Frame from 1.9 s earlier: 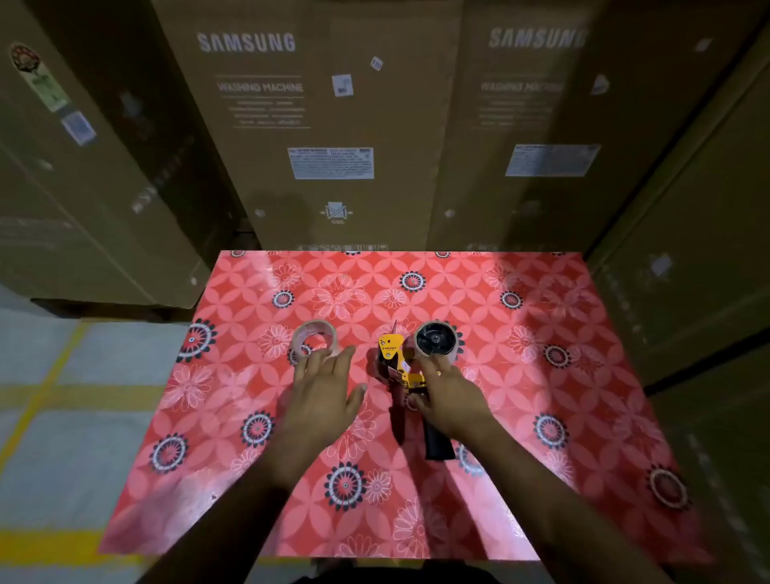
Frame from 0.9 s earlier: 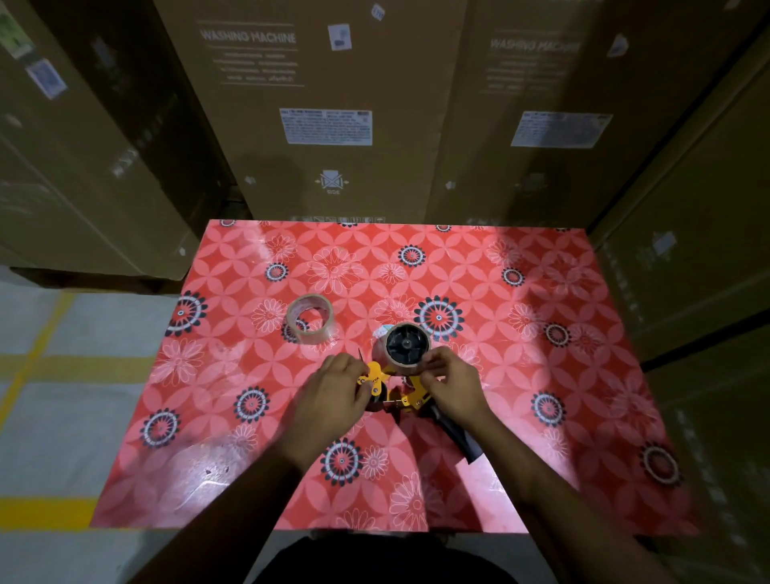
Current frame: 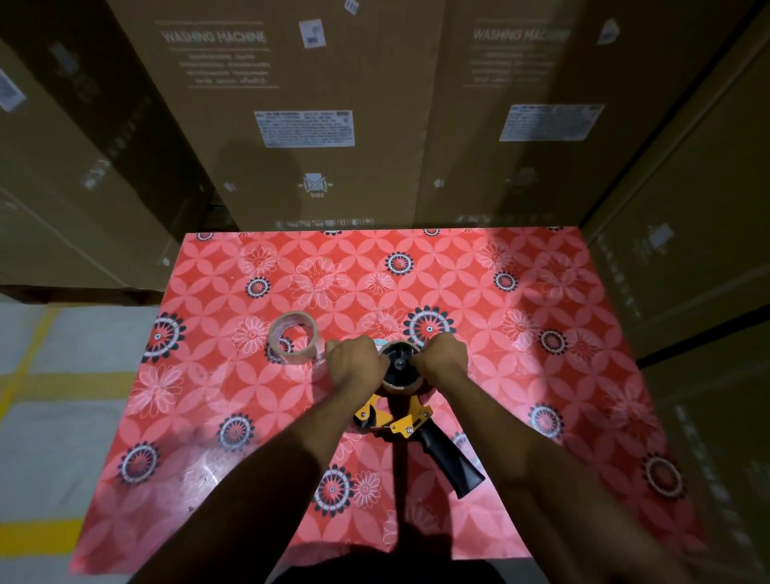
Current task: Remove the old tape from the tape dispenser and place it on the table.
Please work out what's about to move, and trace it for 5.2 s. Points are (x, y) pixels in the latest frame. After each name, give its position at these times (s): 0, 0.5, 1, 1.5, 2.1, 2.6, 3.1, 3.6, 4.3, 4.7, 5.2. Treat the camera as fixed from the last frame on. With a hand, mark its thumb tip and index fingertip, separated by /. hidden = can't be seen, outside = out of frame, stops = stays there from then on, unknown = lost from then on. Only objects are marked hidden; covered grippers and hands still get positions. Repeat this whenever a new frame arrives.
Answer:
yellow and black tape dispenser: (407, 418) (393, 420) stops
left hand: (381, 352)/(369, 362) (369, 348)/(373, 348) (341, 322)/(369, 351) (382, 359)/(378, 366) (387, 345)/(378, 362) (373, 314)/(379, 338) (383, 323)/(387, 360) (368, 311)/(391, 372) (370, 315)/(394, 366) (371, 319)/(396, 370) (374, 323)/(394, 372)
right hand: (416, 363)/(422, 362) (412, 367)/(422, 373) (376, 393)/(409, 348) (384, 376)/(407, 353) (417, 363)/(421, 360) (374, 387)/(417, 346) (379, 387)/(411, 349) (375, 384)/(415, 350) (380, 386)/(414, 343) (385, 392)/(410, 341) (387, 389)/(409, 341)

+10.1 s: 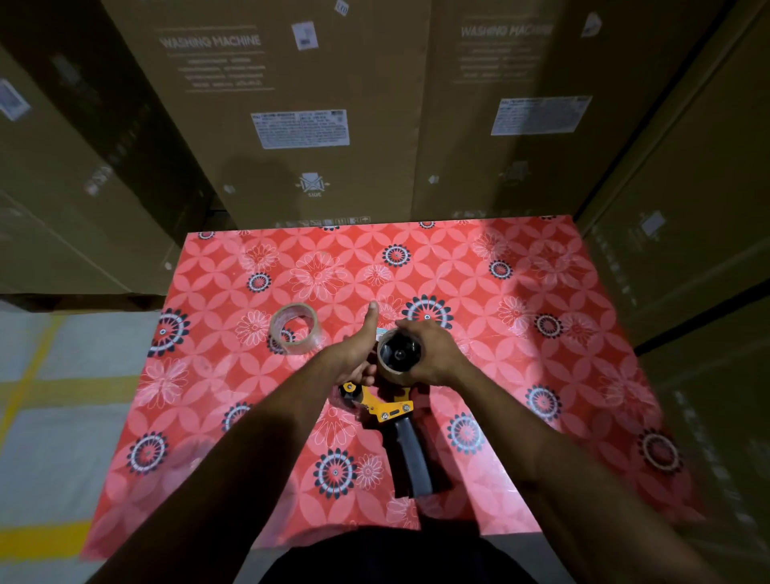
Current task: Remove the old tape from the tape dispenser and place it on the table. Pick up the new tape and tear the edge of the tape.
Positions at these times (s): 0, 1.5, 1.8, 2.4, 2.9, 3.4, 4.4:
yellow and black tape dispenser: (390, 408) (393, 405) (393, 403) (392, 404) (394, 399) (402, 394) (374, 382)
thin brownish tape roll: (399, 354) (403, 349) (400, 346) (402, 347) (406, 345) (484, 320) (480, 332)
left hand: (376, 304)/(389, 361) (379, 305)/(392, 362) (377, 305)/(389, 356) (372, 301)/(374, 340) (363, 300)/(379, 337) (390, 353)/(381, 341) (332, 405)/(336, 381)
right hand: (388, 381)/(400, 324) (394, 373)/(401, 324) (383, 373)/(407, 327) (405, 373)/(404, 323) (408, 369)/(408, 322) (468, 330)/(492, 297) (374, 387)/(382, 350)

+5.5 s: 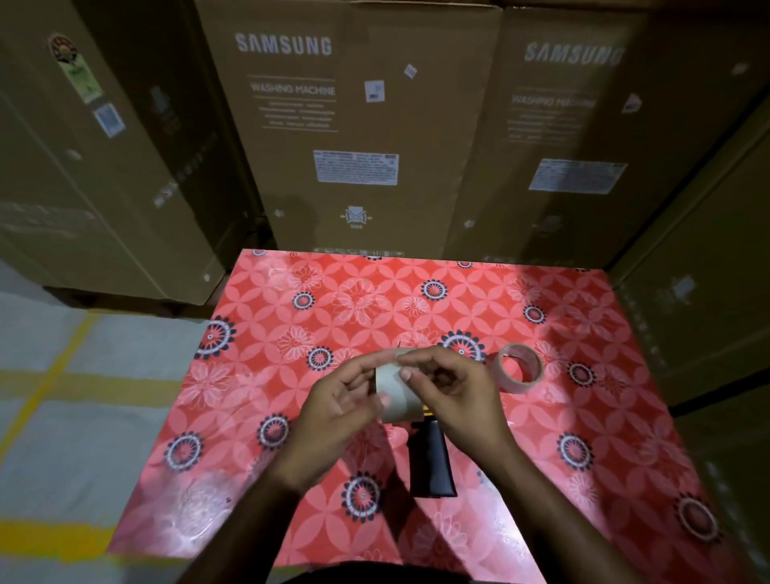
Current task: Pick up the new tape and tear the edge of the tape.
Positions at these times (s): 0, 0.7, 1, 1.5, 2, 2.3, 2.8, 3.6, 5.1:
clear tape roll: (398, 390) (410, 404) (420, 403) (420, 408) (416, 410) (416, 417) (426, 429) (416, 428) (418, 416)
left hand: (387, 391)/(394, 362) (405, 393)/(407, 377) (409, 410)/(411, 366) (412, 414)/(415, 373) (411, 413)/(413, 378) (417, 435)/(415, 383) (440, 459)/(423, 390) (420, 435)/(408, 407) (351, 360)/(367, 368)
right hand: (404, 372)/(399, 361) (426, 380)/(414, 368) (426, 393)/(422, 369) (429, 399)/(422, 372) (423, 418)/(416, 394) (435, 402)/(430, 381) (443, 397)/(434, 400) (430, 439)/(428, 397) (422, 448)/(429, 386)

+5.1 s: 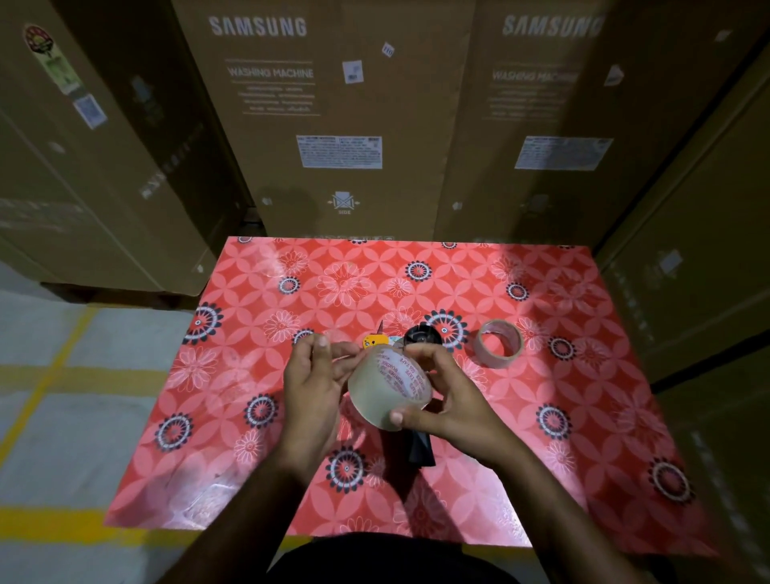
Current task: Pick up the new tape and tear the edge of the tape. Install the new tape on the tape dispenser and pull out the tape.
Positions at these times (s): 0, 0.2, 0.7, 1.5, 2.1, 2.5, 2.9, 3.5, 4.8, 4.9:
clear tape roll: (390, 387) (406, 372) (416, 335) (424, 333) (424, 340) (423, 342) stops
left hand: (322, 334)/(338, 342) (323, 339)/(331, 346) (411, 374)/(396, 303) (420, 362)/(411, 314) (423, 367)/(412, 321) (423, 363)/(404, 309) (422, 358)/(412, 321) (378, 357)/(372, 330) (398, 361)/(394, 348) (396, 363)/(393, 354)
right hand: (388, 414)/(398, 357) (399, 409)/(420, 335) (410, 362)/(421, 308) (427, 357)/(424, 311) (424, 367)/(426, 323) (421, 369)/(434, 310) (420, 380)/(429, 319) (424, 374)/(431, 338) (422, 438)/(416, 383) (423, 436)/(418, 382)

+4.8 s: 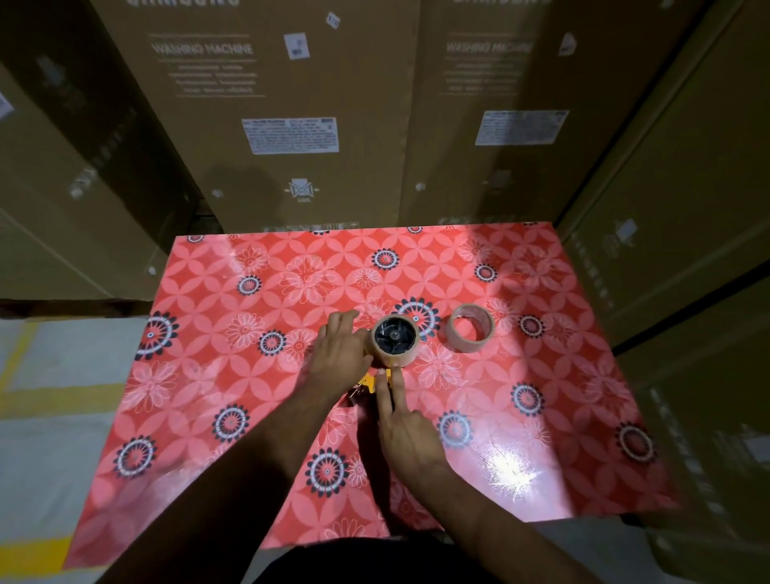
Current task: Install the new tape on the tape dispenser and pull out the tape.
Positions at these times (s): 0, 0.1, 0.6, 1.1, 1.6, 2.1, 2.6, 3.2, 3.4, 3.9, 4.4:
left hand: (371, 356)/(366, 342) (370, 358)/(366, 349) (376, 360)/(372, 346) (380, 363)/(366, 368) (370, 371)/(362, 383) (351, 385)/(340, 396) (312, 405)/(292, 422) (309, 401)/(290, 418) (308, 405)/(290, 420) (309, 415)/(285, 425) (287, 451)/(253, 459)
right hand: (402, 432)/(392, 377) (402, 430)/(394, 376) (410, 426)/(394, 371) (407, 468)/(391, 409) (409, 454)/(394, 397) (422, 412)/(399, 359) (429, 421)/(411, 367) (374, 395)/(379, 362) (368, 388)/(377, 360) (368, 382)/(369, 343) (412, 369)/(422, 374)

